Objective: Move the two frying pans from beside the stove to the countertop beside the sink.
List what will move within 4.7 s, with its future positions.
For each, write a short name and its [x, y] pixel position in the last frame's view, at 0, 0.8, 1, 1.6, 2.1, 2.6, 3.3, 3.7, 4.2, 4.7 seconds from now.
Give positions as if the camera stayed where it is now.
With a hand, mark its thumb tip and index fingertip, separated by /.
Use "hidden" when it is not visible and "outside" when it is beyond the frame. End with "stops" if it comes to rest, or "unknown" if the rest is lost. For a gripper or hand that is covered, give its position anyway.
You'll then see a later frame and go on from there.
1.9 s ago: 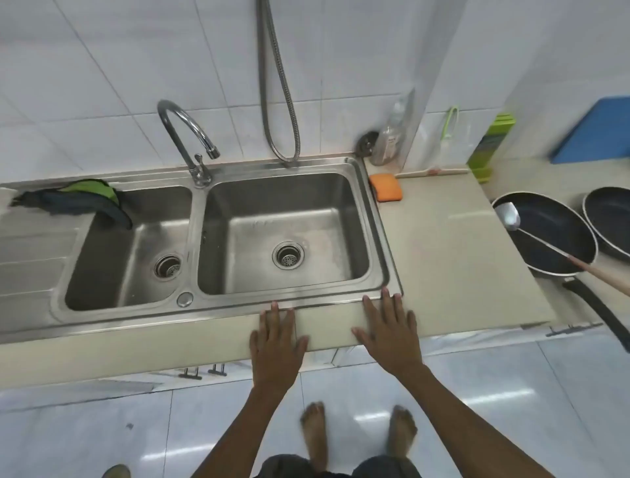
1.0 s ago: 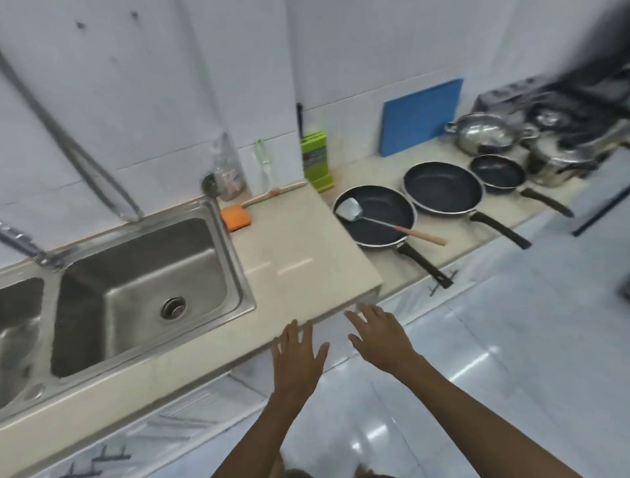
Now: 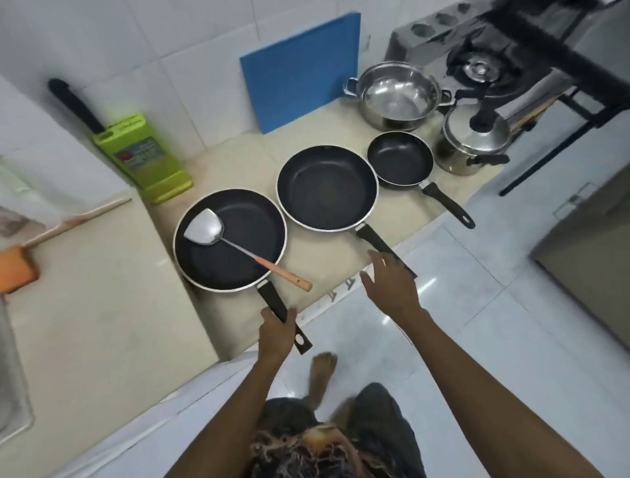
large black frying pan with spatula: [230, 240] [240, 231] [238, 230] [114, 301] outside outside hidden hidden hidden hidden
large black frying pan: [327, 188] [330, 188] [326, 179] [263, 158] [2, 361] outside outside outside outside outside
left hand: [293, 307]/[278, 312] [291, 282]/[301, 304] [293, 284]/[306, 306] [209, 382]/[237, 404] outside outside unknown
right hand: [364, 274]/[372, 253] [377, 231]/[381, 247] [376, 220]/[381, 237] [347, 237]/[347, 252] [129, 444]/[137, 461] outside outside outside outside outside

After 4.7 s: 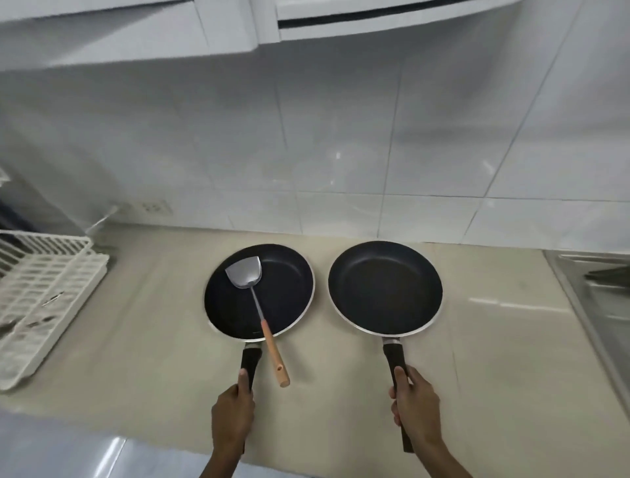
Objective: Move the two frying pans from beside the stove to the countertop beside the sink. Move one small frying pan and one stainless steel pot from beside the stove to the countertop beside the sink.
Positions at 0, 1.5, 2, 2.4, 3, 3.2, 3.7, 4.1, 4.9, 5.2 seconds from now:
large black frying pan with spatula: [259, 293] [274, 267] [275, 264] [275, 264] [274, 256] stops
large black frying pan: [385, 289] [379, 273] stops
left hand: [240, 370]/[253, 409] [247, 327]/[253, 360] [249, 323]/[252, 355] [249, 322]/[254, 356] [261, 399]/[259, 430] outside/[352, 466] outside outside unknown
right hand: [399, 370]/[389, 376] [377, 344]/[371, 346] [375, 337]/[370, 342] [376, 337]/[369, 346] [379, 396]/[386, 386] outside/[435, 456] outside outside unknown

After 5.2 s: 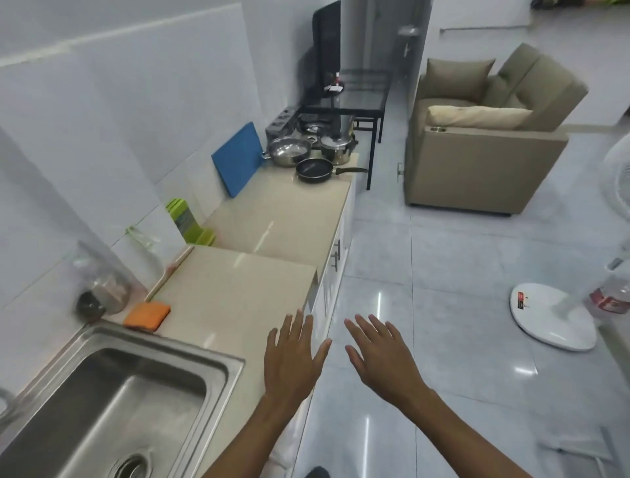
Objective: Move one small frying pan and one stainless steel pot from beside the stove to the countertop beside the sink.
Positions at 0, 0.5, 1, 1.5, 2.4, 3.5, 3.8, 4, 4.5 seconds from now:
small black frying pan: [314, 171] [314, 171] [314, 171] [314, 171] [305, 169] [313, 177] [332, 195] [354, 217] [340, 324]
open stainless steel pot: [288, 151] [288, 151] [288, 151] [288, 151] [288, 150] [277, 153] [279, 182] [278, 207] [231, 306]
left hand: [328, 342]/[309, 317] [367, 204]/[352, 198] [372, 154]/[356, 158] [349, 156]/[343, 167] [330, 164]/[337, 167] [344, 168]/[352, 169] [368, 184]/[374, 187] [392, 202]/[395, 206] [382, 289]/[383, 286]
right hand: [349, 347]/[350, 329] [377, 210]/[378, 203] [378, 152]/[376, 149] [351, 134]/[346, 131] [308, 129]/[308, 133] [299, 129]/[302, 130] [304, 149]/[307, 150] [309, 169]/[310, 168] [264, 234]/[270, 238]

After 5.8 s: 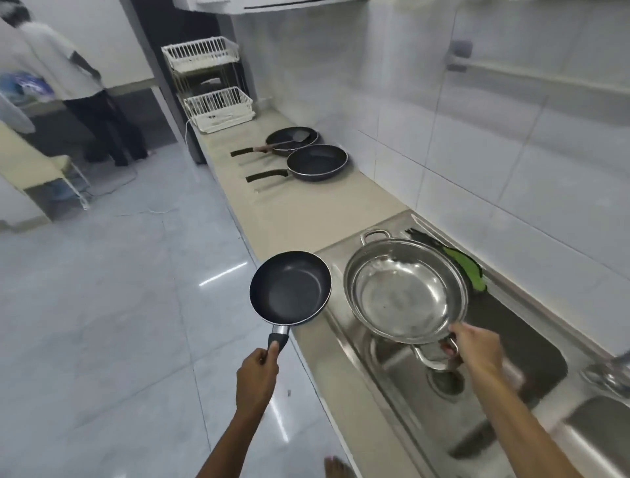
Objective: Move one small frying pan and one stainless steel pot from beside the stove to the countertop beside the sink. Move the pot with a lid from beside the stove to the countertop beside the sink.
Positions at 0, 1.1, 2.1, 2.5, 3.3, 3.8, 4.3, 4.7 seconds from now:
small black frying pan: [290, 288] [295, 200] [301, 197] [300, 196] [301, 196] [299, 194] [299, 194] hidden
open stainless steel pot: [406, 291] [353, 186] [348, 178] [348, 177] [350, 180] [348, 184] [348, 184] hidden
left hand: [275, 343]/[274, 371] [263, 211]/[254, 221] [268, 203]/[261, 211] [268, 202]/[260, 209] [268, 202]/[266, 205] [284, 213]/[288, 209] [318, 348]/[341, 328] outside
right hand: [452, 323]/[445, 335] [370, 210]/[365, 212] [366, 199]/[363, 198] [365, 199]/[361, 198] [365, 200]/[369, 204] [330, 223]/[345, 216] [335, 375]/[364, 370] outside

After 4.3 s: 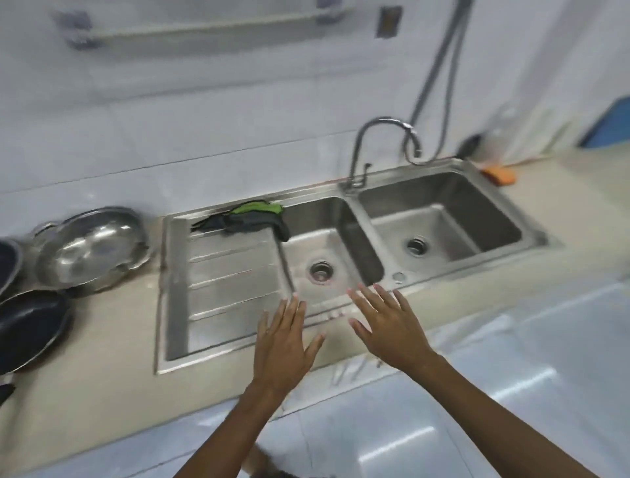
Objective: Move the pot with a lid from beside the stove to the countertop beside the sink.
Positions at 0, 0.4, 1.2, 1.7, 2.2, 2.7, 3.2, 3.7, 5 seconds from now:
left hand: [324, 334]/[304, 309] [538, 339]/[510, 302] outside outside outside outside outside outside outside
right hand: [354, 322]/[354, 295] [571, 352]/[574, 328] outside outside outside outside outside outside outside

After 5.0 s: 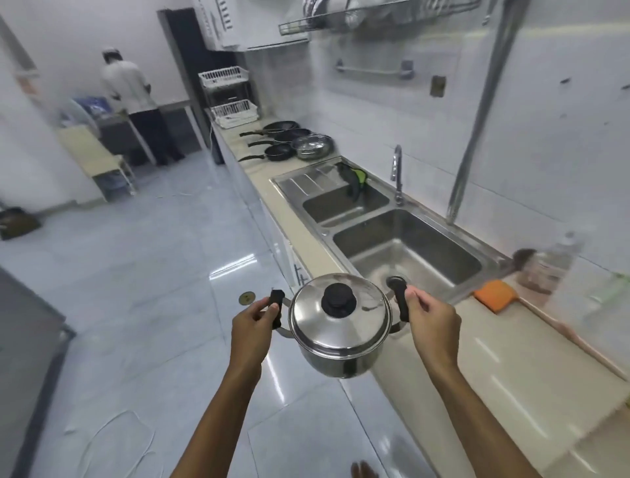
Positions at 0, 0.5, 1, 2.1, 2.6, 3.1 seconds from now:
steel pot with lid and black handles: [339, 321] [300, 236] [278, 192] [282, 161] stops
left hand: [274, 305]/[276, 295] [257, 219]/[260, 213] [244, 176]/[247, 174] [261, 147]/[264, 146] [265, 144]/[268, 144] [263, 142]/[266, 143]
right hand: [410, 291]/[403, 295] [342, 213]/[343, 209] [304, 176]/[307, 173] [294, 150]/[298, 148] [290, 151]/[295, 148] [288, 148]/[291, 147]

